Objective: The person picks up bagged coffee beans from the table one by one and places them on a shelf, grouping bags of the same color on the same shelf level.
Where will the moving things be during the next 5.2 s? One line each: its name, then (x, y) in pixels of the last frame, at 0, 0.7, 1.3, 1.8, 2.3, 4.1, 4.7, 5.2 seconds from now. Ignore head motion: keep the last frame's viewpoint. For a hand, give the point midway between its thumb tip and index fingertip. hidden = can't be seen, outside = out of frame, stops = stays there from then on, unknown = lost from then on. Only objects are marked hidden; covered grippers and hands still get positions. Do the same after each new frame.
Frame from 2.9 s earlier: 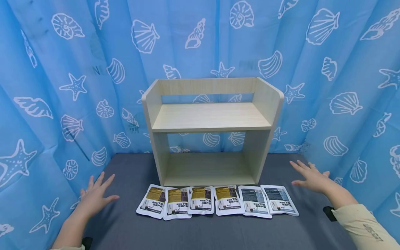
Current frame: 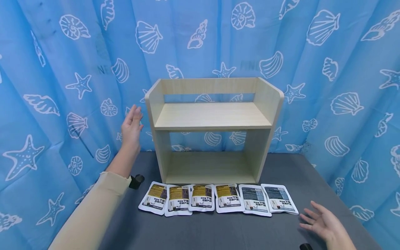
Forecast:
white coffee pouch with blue-gray label: (279, 199) (279, 199) (279, 199) (276, 194) (274, 190) hidden (277, 189) (274, 185)
left hand: (141, 107) (146, 93) (150, 93) stops

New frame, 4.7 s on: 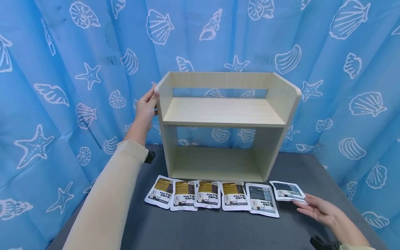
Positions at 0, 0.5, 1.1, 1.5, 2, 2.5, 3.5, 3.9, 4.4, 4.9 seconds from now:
white coffee pouch with blue-gray label: (288, 191) (286, 187) (279, 181) (275, 178) (271, 172) (267, 168) (269, 154) (269, 147) (268, 139) (268, 130)
right hand: (306, 196) (302, 192) (300, 185) (297, 181) (294, 175) (291, 170) (295, 156) (296, 149) (293, 141) (292, 132)

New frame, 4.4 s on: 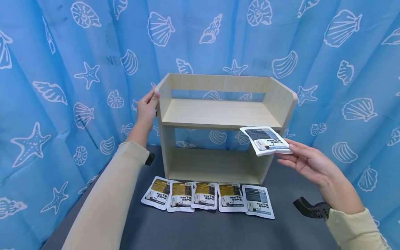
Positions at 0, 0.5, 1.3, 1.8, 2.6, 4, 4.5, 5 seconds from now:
white coffee pouch with blue-gray label: (266, 140) (265, 132) (261, 121) (255, 117) stops
right hand: (290, 143) (289, 134) (281, 120) (271, 120) (279, 124) (294, 166) (295, 178) (293, 191)

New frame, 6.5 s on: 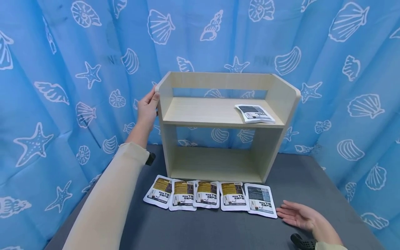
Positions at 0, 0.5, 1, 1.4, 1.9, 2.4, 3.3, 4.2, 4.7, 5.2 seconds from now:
white coffee pouch with blue-gray label: (261, 200) (261, 200) (260, 198) (260, 197) (260, 197) (263, 198) (267, 187) (260, 180) (255, 171) (249, 162)

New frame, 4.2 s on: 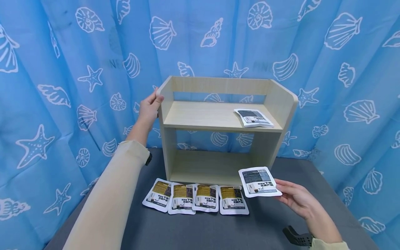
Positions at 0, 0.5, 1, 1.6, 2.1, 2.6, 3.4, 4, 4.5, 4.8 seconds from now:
white coffee pouch with blue-gray label: (259, 182) (254, 174) (249, 164) (243, 156) (238, 144) (233, 132) (222, 122) (213, 118) (211, 115) (211, 114)
right hand: (277, 183) (272, 174) (270, 164) (264, 156) (259, 143) (254, 133) (241, 122) (229, 115) (229, 115) (234, 114)

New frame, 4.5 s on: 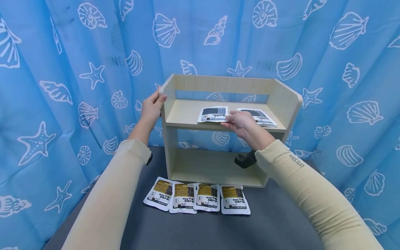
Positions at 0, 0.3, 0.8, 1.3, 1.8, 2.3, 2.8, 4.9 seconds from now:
right hand: (233, 114) (237, 113) (242, 109) (271, 112) (298, 126) (295, 134) (288, 135) (286, 139)

